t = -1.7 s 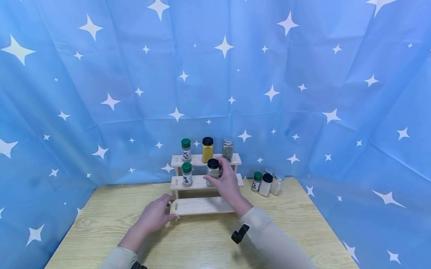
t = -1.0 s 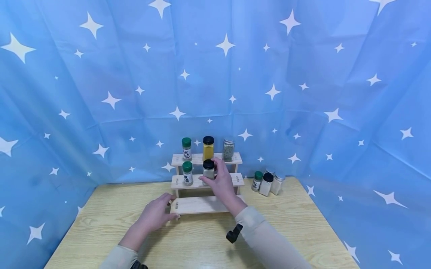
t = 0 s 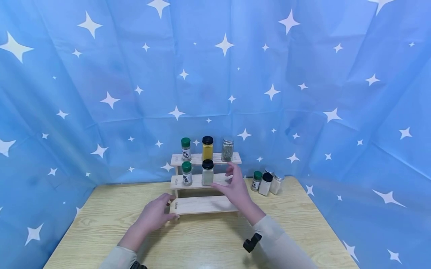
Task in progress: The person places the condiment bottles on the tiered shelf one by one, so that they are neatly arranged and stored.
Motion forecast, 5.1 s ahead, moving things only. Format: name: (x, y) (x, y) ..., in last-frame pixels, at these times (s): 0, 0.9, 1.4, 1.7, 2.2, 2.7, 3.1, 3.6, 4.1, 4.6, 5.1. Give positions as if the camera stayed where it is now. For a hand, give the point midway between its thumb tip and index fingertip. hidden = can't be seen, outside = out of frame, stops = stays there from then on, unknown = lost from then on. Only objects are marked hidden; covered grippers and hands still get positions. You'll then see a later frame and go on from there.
black-lidded jar of white seasoning: (265, 185) (265, 185) (266, 184) (265, 184) (265, 185) (263, 188) (260, 182) (251, 175) (239, 172) (230, 172) (229, 172)
right hand: (225, 173) (266, 177) (270, 178) (269, 178) (269, 181) (266, 184) (263, 176) (254, 170) (242, 166) (234, 166) (232, 166)

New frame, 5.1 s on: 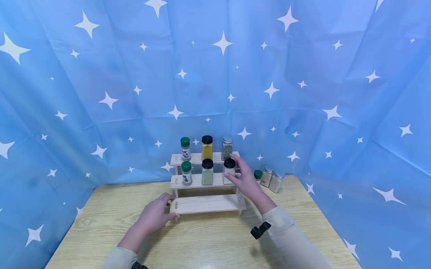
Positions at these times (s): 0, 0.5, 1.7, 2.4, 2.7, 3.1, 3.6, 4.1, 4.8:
green-capped labeled shaker: (257, 178) (257, 178) (256, 182) (258, 183) (253, 186) (240, 190) (217, 194) (201, 195) (190, 197)
right hand: (232, 165) (250, 171) (258, 177) (261, 178) (257, 180) (243, 184) (220, 189) (203, 190) (190, 193)

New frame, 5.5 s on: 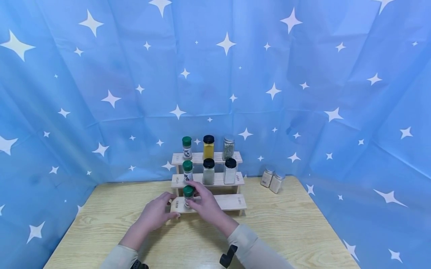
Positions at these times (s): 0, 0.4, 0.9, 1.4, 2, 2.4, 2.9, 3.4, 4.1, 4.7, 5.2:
silver-lidded jar of off-white powder: (277, 182) (277, 182) (277, 182) (277, 182) (277, 182) (278, 182) (278, 182) (277, 187) (264, 186) (244, 194) (227, 196)
right hand: (191, 192) (200, 191) (232, 193) (271, 182) (289, 176) (286, 174) (284, 174) (282, 179) (268, 181) (246, 187) (228, 191)

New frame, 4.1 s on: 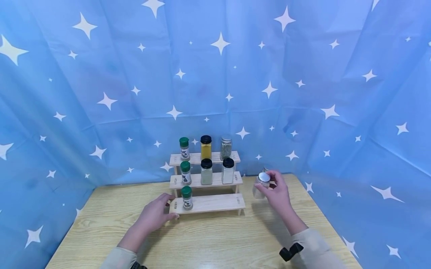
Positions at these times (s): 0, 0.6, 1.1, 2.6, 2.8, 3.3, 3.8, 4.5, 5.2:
silver-lidded jar of off-white powder: (261, 185) (242, 193) (225, 195) (207, 196) stops
right hand: (266, 179) (244, 187) (225, 191) (208, 191) (208, 191) (219, 190) (244, 187) (274, 172) (272, 169)

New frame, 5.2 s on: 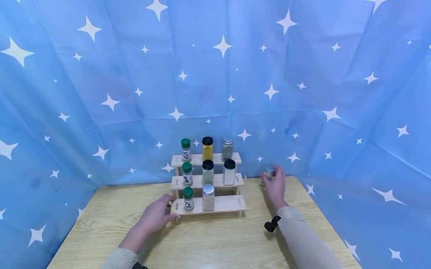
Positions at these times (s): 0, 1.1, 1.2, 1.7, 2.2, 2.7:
silver-lidded jar of beige spice: (267, 177) (262, 183) (261, 184) (250, 189) (236, 195) (231, 196)
right hand: (273, 171) (267, 178) (266, 178) (254, 184) (239, 189) (234, 192)

